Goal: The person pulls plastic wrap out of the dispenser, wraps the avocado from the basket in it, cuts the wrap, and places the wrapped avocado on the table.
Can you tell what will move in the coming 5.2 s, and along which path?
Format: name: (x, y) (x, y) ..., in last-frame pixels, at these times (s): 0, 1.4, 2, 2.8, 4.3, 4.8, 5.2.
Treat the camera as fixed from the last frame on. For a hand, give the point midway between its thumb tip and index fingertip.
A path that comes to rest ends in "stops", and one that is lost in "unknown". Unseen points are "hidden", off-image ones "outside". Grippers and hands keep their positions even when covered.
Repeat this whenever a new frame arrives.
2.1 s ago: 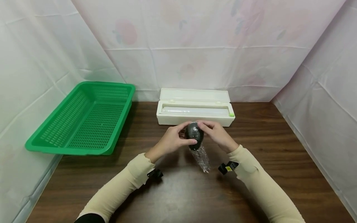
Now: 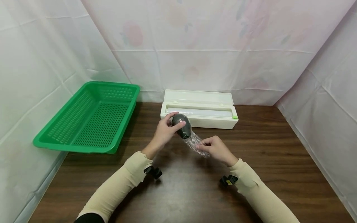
dark avocado: (182, 126) (192, 143) (193, 146) (193, 139) (195, 136) (196, 138) (199, 135)
clear plastic wrap sheet: (191, 139) (196, 141) (196, 144) (194, 137) (195, 136) (196, 138) (199, 135)
left hand: (177, 117) (190, 134) (193, 137) (192, 132) (189, 123) stops
right hand: (191, 150) (195, 140) (195, 139) (198, 124) (194, 124) (195, 125) (198, 123)

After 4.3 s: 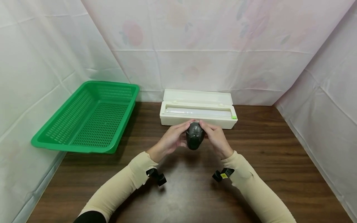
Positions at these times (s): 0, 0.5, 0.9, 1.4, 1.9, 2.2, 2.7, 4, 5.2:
left hand: (188, 123) (189, 123) (190, 124) (183, 119) (185, 122) (187, 124) (186, 126) (186, 138) (187, 134)
right hand: (194, 124) (194, 125) (197, 123) (199, 119) (195, 131) (198, 127) (197, 128) (193, 137) (194, 133)

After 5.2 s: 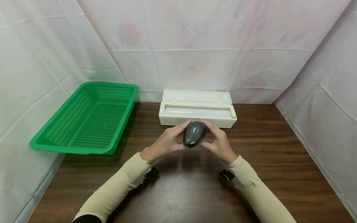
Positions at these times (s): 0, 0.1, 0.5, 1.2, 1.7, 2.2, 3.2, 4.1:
dark avocado: (194, 134) (195, 135) (196, 136) (195, 132) (195, 135) (194, 138) (191, 141) (191, 148)
clear plastic wrap sheet: (194, 134) (195, 135) (196, 136) (195, 132) (195, 135) (194, 138) (191, 141) (191, 148)
left hand: (186, 134) (187, 136) (189, 136) (188, 133) (189, 136) (190, 140) (185, 135) (187, 142)
right hand: (194, 133) (194, 134) (194, 134) (194, 132) (191, 136) (188, 139) (189, 141) (188, 145)

